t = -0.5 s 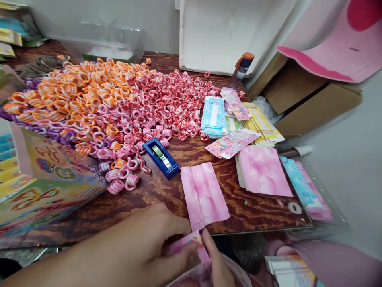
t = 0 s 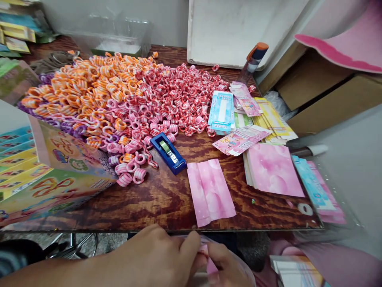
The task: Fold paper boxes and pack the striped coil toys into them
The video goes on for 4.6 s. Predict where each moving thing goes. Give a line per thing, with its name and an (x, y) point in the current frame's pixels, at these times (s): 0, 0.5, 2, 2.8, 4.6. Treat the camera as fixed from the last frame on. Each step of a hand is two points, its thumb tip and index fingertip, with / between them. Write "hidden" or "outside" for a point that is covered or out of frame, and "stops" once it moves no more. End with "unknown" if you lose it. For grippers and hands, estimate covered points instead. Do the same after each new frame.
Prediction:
pink paper box with window: (206, 257) (207, 259) (201, 232) (196, 231) (153, 223)
left hand: (205, 262)/(193, 277) (198, 258)/(175, 261) (194, 227)/(197, 213) (191, 219)/(198, 224) (148, 221)/(157, 200)
right hand: (199, 284)/(191, 258) (223, 276)/(221, 264) (211, 224)/(209, 212) (211, 212)/(208, 209) (227, 189)/(226, 181)

